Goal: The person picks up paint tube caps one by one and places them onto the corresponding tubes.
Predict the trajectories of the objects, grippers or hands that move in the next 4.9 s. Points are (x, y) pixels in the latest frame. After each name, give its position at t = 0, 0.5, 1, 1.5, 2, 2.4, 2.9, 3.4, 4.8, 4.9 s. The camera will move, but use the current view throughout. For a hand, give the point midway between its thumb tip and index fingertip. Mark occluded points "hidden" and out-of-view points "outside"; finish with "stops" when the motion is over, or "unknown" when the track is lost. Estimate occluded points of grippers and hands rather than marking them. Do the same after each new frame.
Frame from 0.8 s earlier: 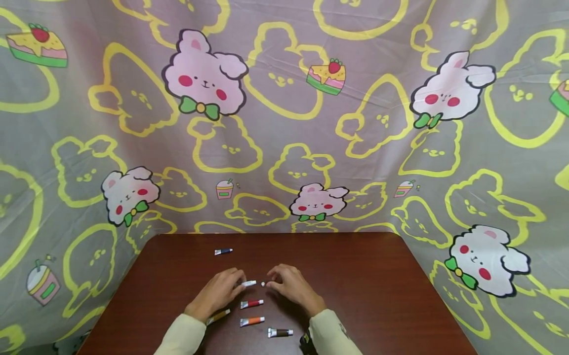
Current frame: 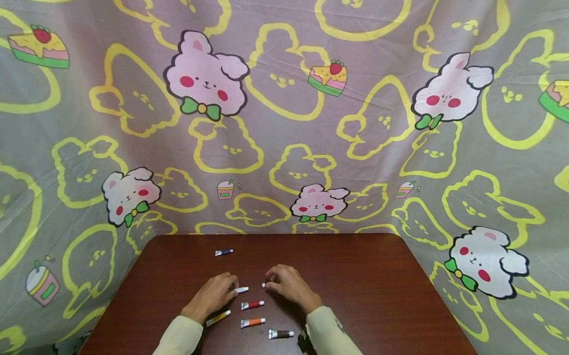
small white tube cap: (263, 285) (263, 285) (263, 285) (263, 285) (263, 286) (263, 285) (265, 284) (266, 282) (275, 284) (277, 283)
left hand: (235, 293) (235, 293) (234, 286) (229, 273) (226, 267) (225, 264) (225, 260) (223, 256) stops

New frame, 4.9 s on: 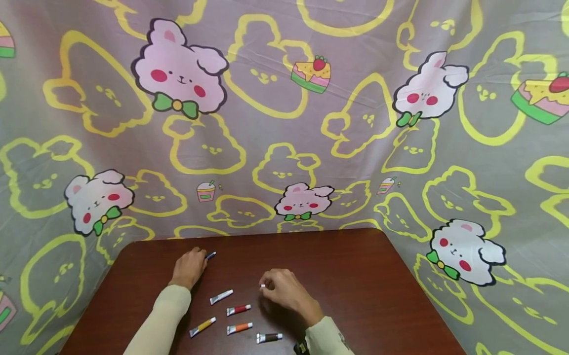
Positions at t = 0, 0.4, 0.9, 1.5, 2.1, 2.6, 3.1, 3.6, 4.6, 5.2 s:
dark blue paint tube: (210, 256) (214, 259) (223, 262) (235, 270) (245, 274) (250, 278) (252, 279) (251, 283) stops
left hand: (202, 261) (208, 263) (216, 266) (228, 273) (238, 278) (244, 280) (244, 282) (244, 287) (249, 287) (249, 288)

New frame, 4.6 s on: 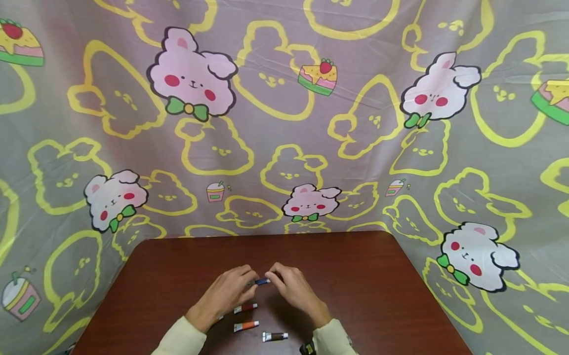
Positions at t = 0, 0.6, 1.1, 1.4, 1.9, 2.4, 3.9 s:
dark blue paint tube: (261, 282) (260, 283) (262, 282) (263, 282) (263, 282) (265, 283) (272, 287)
small white tube cap: (269, 280) (268, 282) (270, 280) (270, 281) (270, 280) (273, 282) (280, 287)
left hand: (256, 285) (256, 286) (257, 285) (258, 286) (259, 285) (260, 286) (268, 289)
right hand: (267, 279) (266, 284) (266, 281) (268, 284) (270, 283) (271, 285) (293, 281)

